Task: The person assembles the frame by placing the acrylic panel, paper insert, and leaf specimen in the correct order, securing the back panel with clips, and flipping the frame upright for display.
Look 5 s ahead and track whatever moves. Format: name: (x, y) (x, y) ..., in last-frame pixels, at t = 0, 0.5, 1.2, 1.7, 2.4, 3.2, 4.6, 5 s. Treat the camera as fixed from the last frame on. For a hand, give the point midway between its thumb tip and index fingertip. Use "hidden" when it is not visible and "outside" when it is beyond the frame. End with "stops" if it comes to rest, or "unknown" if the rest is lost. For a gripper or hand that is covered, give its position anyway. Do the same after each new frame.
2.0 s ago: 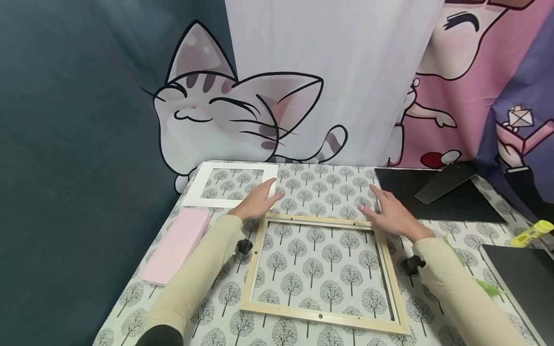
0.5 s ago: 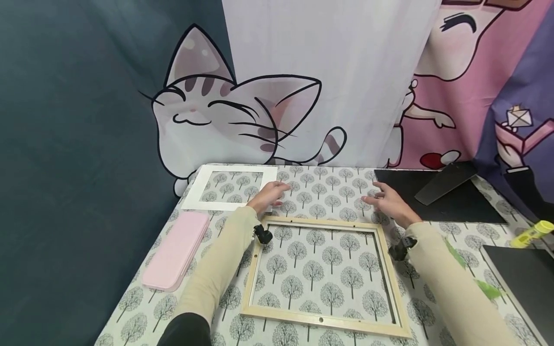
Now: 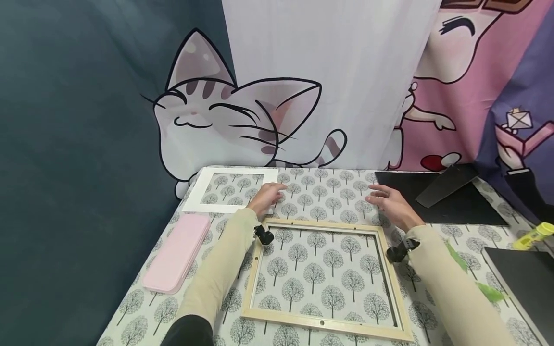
clear acrylic panel: (327, 194) (329, 193) (332, 194) (331, 200) (327, 264) (326, 273) (323, 269) (323, 268)
left hand: (285, 187) (287, 192) (282, 184) (272, 205) (264, 258) (266, 265) (263, 270) (273, 274)
right hand: (369, 191) (375, 186) (387, 180) (387, 201) (390, 258) (386, 266) (377, 281) (373, 279)

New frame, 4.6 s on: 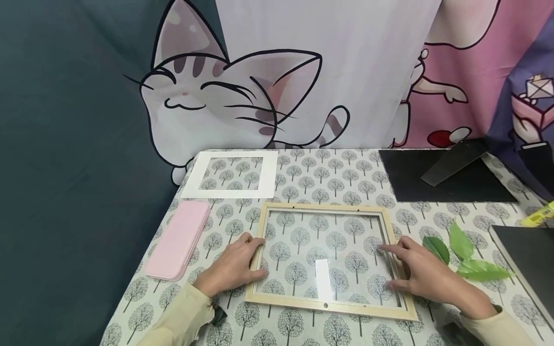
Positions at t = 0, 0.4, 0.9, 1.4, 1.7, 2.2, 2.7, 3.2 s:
small dark green leaf: (436, 249) (436, 249) (436, 249) (436, 249) (436, 249) (436, 249) (413, 243) (394, 238)
left hand: (265, 258) (276, 262) (276, 262) (269, 258) stops
right hand: (382, 267) (378, 265) (379, 265) (424, 257) (443, 261) (438, 257) (424, 247) (409, 234)

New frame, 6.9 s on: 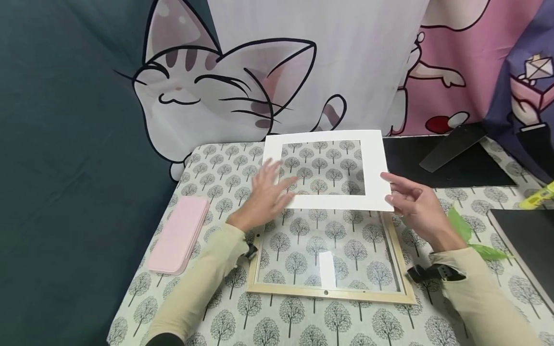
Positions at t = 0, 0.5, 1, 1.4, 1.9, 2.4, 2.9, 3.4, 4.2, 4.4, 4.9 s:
white paper mat insert: (323, 168) (331, 175) (329, 215) (327, 235) (327, 239) stops
small dark green leaf: hidden hidden (413, 221) (413, 221) (413, 221) (413, 221) (413, 221) (413, 221) (411, 223) (407, 216) (360, 220)
left hand: (296, 187) (264, 192) (263, 230) (263, 251) (259, 249) stops
right hand: (384, 185) (402, 196) (401, 219) (396, 238) (393, 242) (385, 243) (383, 246) (401, 238) (424, 228) (418, 221) (376, 222)

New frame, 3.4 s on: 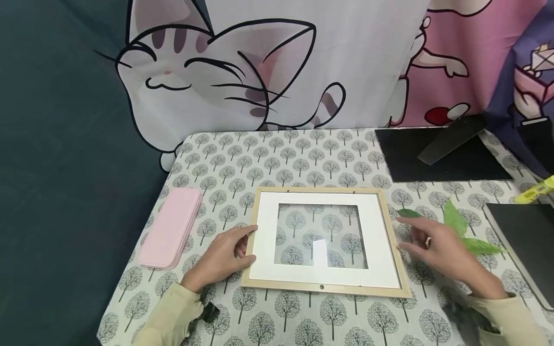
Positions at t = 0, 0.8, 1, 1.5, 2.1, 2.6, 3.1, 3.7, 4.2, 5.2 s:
small dark green leaf: (410, 214) (410, 218) (406, 212) (359, 216) (317, 224) (304, 214) (300, 213) stops
right hand: (400, 234) (421, 223) (416, 216) (375, 218) (334, 222) (319, 212) (315, 211) (333, 214) (416, 212) (458, 224)

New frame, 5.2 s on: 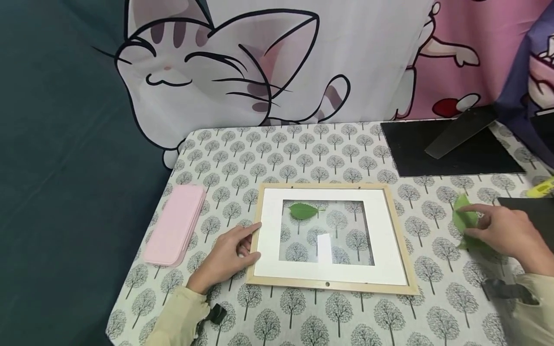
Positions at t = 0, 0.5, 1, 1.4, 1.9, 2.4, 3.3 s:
broad light green leaf: (464, 214) (461, 213) (454, 211) (452, 209) (440, 211) (408, 208) (340, 220)
right hand: (468, 220) (466, 218) (456, 208) (466, 200) (462, 203) (428, 201) (358, 209)

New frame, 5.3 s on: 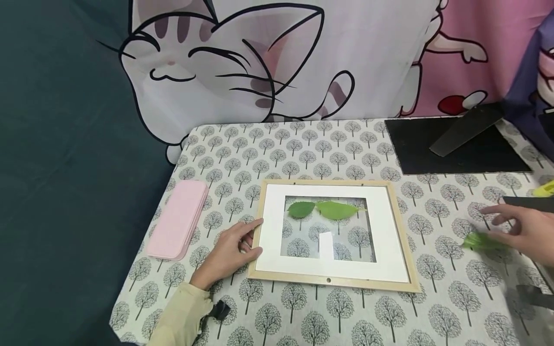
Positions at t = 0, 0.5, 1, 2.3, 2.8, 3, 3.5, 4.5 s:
long light green leaf: (485, 241) hidden hidden (420, 218) (366, 234) (349, 239) (341, 241) (326, 238)

